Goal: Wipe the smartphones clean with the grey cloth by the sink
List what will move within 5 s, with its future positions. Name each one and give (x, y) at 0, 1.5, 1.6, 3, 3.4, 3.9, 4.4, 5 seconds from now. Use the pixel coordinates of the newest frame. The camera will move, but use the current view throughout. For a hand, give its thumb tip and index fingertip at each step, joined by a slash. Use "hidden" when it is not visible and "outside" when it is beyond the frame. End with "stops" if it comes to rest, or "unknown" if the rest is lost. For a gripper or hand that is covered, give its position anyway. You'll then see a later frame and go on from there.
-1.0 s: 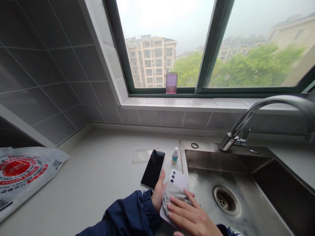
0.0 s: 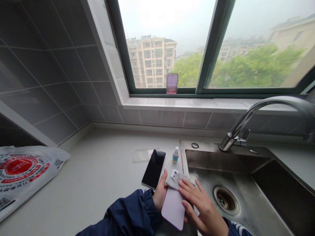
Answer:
lilac smartphone: (175, 201) (175, 196) (175, 201) (175, 199) (176, 209) (175, 208) (176, 207) (177, 200)
grey cloth: (179, 183) (174, 196) (178, 183) (178, 189) (181, 179) (182, 182) (179, 181) (178, 197)
left hand: (167, 169)/(190, 181) (167, 170)/(190, 186) (167, 170)/(188, 182) (168, 171)/(190, 184) (173, 175)/(194, 191) (170, 171)/(191, 184) (169, 171)/(195, 189) (170, 171)/(191, 187)
right hand: (186, 203)/(178, 189) (179, 221)/(171, 207) (181, 211)/(173, 193) (177, 221)/(170, 197) (183, 205)/(178, 184) (180, 211)/(175, 189) (187, 202)/(179, 185) (184, 225)/(173, 212)

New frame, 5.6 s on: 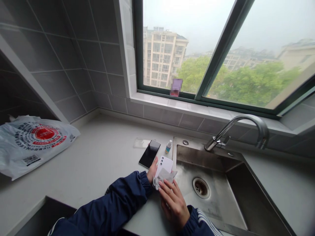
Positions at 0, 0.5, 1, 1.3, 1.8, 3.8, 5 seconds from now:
lilac smartphone: (163, 172) (162, 173) (161, 172) (158, 170) (135, 145) (138, 144) (138, 144)
white smartphone: (150, 154) (150, 154) (150, 154) (150, 154) (150, 154) (149, 154) (170, 174)
grey cloth: (164, 179) (163, 182) (163, 184) (165, 188) (166, 186) (175, 168) (171, 163)
left hand: (158, 156)/(173, 165) (156, 157)/(171, 165) (155, 158)/(170, 165) (151, 155)/(167, 166) (134, 136)/(141, 140) (150, 158)/(145, 145) (165, 157)/(176, 158)
right hand: (166, 199)/(158, 190) (165, 198)/(158, 190) (166, 196)/(160, 191) (171, 195)/(166, 189) (174, 190)/(171, 185) (181, 167)/(179, 165) (173, 173)/(172, 160)

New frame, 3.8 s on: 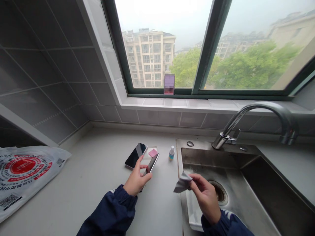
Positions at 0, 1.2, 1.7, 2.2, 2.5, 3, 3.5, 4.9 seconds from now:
white smartphone: (150, 167) (178, 188) (177, 186) (179, 189) (180, 192) (178, 186) (181, 195) (180, 198)
grey cloth: (183, 183) (177, 175) (176, 185) (178, 174) (181, 171) (175, 185) (181, 172) (181, 174)
left hand: (151, 173)/(143, 156) (169, 168)/(182, 166) (167, 164)/(185, 168) unknown
right hand: (190, 181)/(187, 178) (181, 186)/(178, 171) (176, 200)/(171, 181) (184, 189)/(179, 174) (185, 186)/(182, 169) (179, 201)/(172, 187) (185, 190)/(181, 172) (188, 186)/(183, 173)

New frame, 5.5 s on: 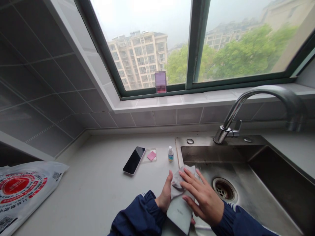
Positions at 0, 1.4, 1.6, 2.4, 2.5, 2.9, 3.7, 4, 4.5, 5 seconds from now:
white smartphone: (182, 203) (179, 190) (180, 193) (180, 197) (179, 196) (180, 196) (180, 191) (180, 187) (181, 193) (182, 199)
grey cloth: (183, 180) (177, 189) (179, 182) (179, 178) (178, 178) (179, 177) (177, 179) (177, 192) (180, 179) (180, 175)
left hand: (173, 170)/(192, 173) (166, 165)/(190, 172) (167, 166)/(189, 171) (168, 168)/(190, 172) (168, 168)/(190, 172) (168, 168)/(190, 172) (165, 167)/(187, 173) (165, 168)/(189, 175) (168, 169)/(188, 172) (170, 171)/(191, 175)
right hand: (186, 195)/(180, 184) (184, 204)/(175, 192) (184, 201)/(175, 187) (186, 196)/(177, 183) (186, 196)/(177, 182) (186, 195)/(177, 182) (185, 196)/(177, 185) (185, 204)/(177, 198) (187, 194)/(179, 178) (186, 195)/(178, 177)

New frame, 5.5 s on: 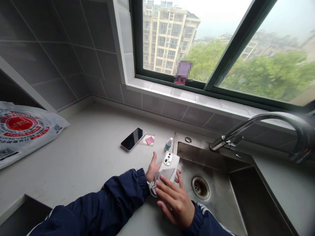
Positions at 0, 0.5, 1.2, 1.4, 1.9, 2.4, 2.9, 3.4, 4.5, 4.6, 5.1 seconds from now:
white smartphone: (167, 172) (167, 176) (166, 176) (166, 177) (166, 177) (167, 181) (166, 179) (166, 176) (167, 174) (167, 174) (168, 182)
grey cloth: (164, 181) (164, 174) (171, 173) (172, 165) (171, 176) (171, 164) (168, 176) (171, 181) (160, 185) (160, 185) (168, 171)
left hand: (156, 152)/(178, 163) (159, 154)/(179, 166) (158, 152)/(178, 159) (159, 153)/(179, 160) (160, 152)/(180, 162) (162, 154)/(184, 167) unknown
right hand: (163, 202)/(155, 191) (168, 189)/(163, 175) (177, 180)/(172, 174) (179, 177)/(175, 166) (176, 182)/(171, 176) (178, 177)/(176, 163) (175, 186)/(169, 177) (181, 184)/(174, 181) (163, 201)/(157, 190) (163, 201)/(157, 189) (171, 185)/(168, 170)

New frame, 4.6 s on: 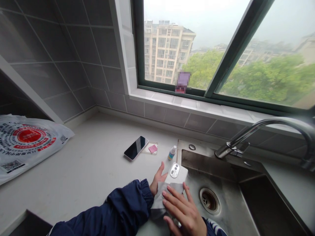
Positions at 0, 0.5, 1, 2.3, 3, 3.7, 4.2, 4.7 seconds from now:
white smartphone: (172, 186) (174, 195) (172, 193) (172, 191) (173, 200) (174, 193) stops
grey cloth: (165, 198) (173, 182) (174, 174) (174, 179) (180, 174) (174, 186) (171, 194) (175, 185)
left hand: (164, 162)/(185, 174) (168, 166)/(186, 178) (173, 174)/(186, 176) (169, 165)/(180, 166) (173, 171)/(189, 176) (166, 163)/(182, 170) (164, 163)/(183, 172) (167, 163)/(185, 172)
right hand: (169, 216)/(163, 203) (177, 198)/(173, 181) (179, 194)/(177, 177) (182, 197)/(177, 180) (179, 193)/(179, 175) (171, 209)/(166, 190) (175, 207)/(168, 200) (175, 203)/(169, 188)

